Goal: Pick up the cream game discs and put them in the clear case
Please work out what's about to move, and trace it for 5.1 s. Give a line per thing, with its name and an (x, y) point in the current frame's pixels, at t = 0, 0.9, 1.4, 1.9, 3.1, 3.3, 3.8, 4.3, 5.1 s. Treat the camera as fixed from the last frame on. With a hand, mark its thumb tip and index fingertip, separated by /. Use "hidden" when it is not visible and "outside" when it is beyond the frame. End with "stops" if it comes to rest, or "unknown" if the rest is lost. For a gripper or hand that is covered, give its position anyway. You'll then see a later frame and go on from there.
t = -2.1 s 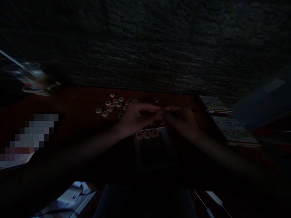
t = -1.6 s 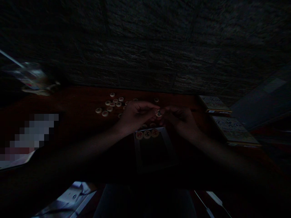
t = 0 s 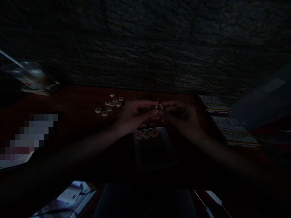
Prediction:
left hand: (162, 112)/(161, 104) (162, 111)/(163, 106) (161, 112)/(163, 109) (159, 110)/(158, 107) (163, 115)/(162, 111) (162, 113)/(161, 110) (164, 118)/(162, 110) (164, 116)/(162, 112) (162, 114)/(163, 109)
right hand: (159, 112)/(159, 105) (159, 115)/(158, 105) (158, 116)/(157, 108) (160, 116)/(157, 106) (158, 112)/(161, 113) (158, 111)/(160, 115) (157, 115)/(159, 110) (158, 111)/(159, 115) (157, 115)/(158, 112)

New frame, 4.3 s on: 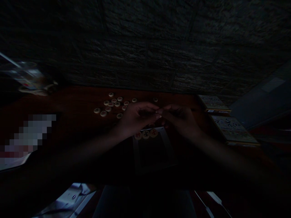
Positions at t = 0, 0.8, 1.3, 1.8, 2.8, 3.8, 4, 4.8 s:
cream game disc with dark character: (159, 112) (159, 112) (159, 112) (158, 112) (157, 111) (158, 115) (160, 122) (161, 128)
left hand: (163, 116)/(161, 112) (162, 114)/(162, 109) (162, 117)/(162, 109) (162, 118)/(162, 111) (159, 110)/(159, 106) (156, 106)/(156, 105) (155, 105)/(155, 106) (154, 108)/(156, 106)
right hand: (157, 111)/(158, 115) (156, 115)/(158, 112) (157, 114)/(157, 112) (157, 113)/(156, 114) (157, 117)/(155, 107) (158, 121)/(157, 116) (159, 131)/(158, 126) (162, 138)/(159, 134)

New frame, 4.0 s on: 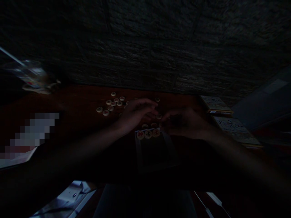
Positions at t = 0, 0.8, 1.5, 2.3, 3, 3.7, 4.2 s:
cream game disc with dark character: (162, 122) (163, 128) (163, 130) stops
cream game disc with dark character: (158, 99) (158, 99) (158, 99) (158, 99) (161, 102) (165, 105) (176, 101)
left hand: (158, 105)/(158, 105) (157, 108)/(159, 106) (157, 108)/(159, 106) (129, 90)/(134, 92) (146, 106)/(150, 106) (144, 107)/(148, 108) (147, 108)/(150, 110)
right hand: (162, 131)/(160, 126) (164, 138)/(162, 134) (166, 136)/(163, 136) (178, 102)/(174, 102) (157, 106)/(154, 102) (164, 106)/(160, 104) (171, 102)/(173, 104)

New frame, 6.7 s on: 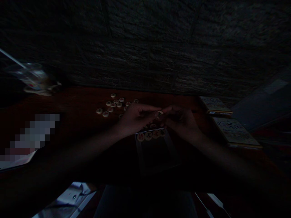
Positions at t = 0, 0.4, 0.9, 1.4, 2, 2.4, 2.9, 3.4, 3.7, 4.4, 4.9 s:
right hand: (157, 119)/(160, 116) (158, 117)/(162, 115) (158, 115)/(162, 118) (156, 120)/(161, 115) (163, 108)/(164, 117) (159, 112)/(161, 110) (160, 113)/(161, 109) (159, 118)/(159, 106) (158, 120)/(157, 108) (159, 120)/(160, 112) (160, 116)/(161, 110)

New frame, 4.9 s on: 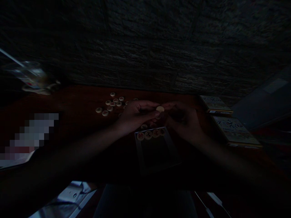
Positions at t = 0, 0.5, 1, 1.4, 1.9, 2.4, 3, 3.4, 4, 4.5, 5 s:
cream game disc with dark character: (160, 110) (161, 112) (160, 113) (162, 113) (161, 111) (158, 109) (159, 111) (160, 111) (160, 113) (163, 113) (163, 126)
left hand: (163, 115)/(162, 107) (164, 115)/(162, 110) (163, 114)/(162, 110) (164, 117)/(164, 110) (163, 117)/(163, 107) (161, 110)/(160, 107) (163, 111)/(163, 112) (163, 112)/(163, 114) (161, 114)/(159, 109) (155, 105)/(157, 108) (158, 109)/(157, 113)
right hand: (160, 115)/(161, 109) (159, 115)/(162, 112) (159, 112)/(161, 115) (161, 111)/(162, 112) (159, 115)/(161, 109) (161, 111)/(159, 107) (159, 117)/(158, 109) (158, 118)/(157, 109) (158, 119)/(157, 113) (162, 117)/(162, 112) (165, 133)/(162, 127)

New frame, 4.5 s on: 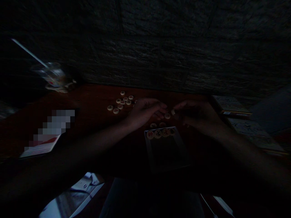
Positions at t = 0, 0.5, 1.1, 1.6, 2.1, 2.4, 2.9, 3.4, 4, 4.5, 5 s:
cream game disc with dark character: (174, 113) (173, 126) (173, 130) stops
left hand: (166, 105)/(167, 108) (168, 108)/(167, 113) (168, 109)/(168, 112) (157, 97)/(160, 101) (146, 94)/(149, 97) (150, 100)/(152, 102) (149, 101)/(151, 102) (150, 104)/(151, 105) (150, 107)/(152, 108) (154, 111)/(154, 112) (154, 112)/(156, 113)
right hand: (173, 117)/(173, 111) (176, 133)/(172, 127) (175, 135)/(171, 132) (179, 108)/(178, 113) (189, 103)/(184, 103) (186, 104)/(182, 106) (182, 105)/(180, 108) (179, 106)/(178, 111) (180, 104)/(175, 111) stops

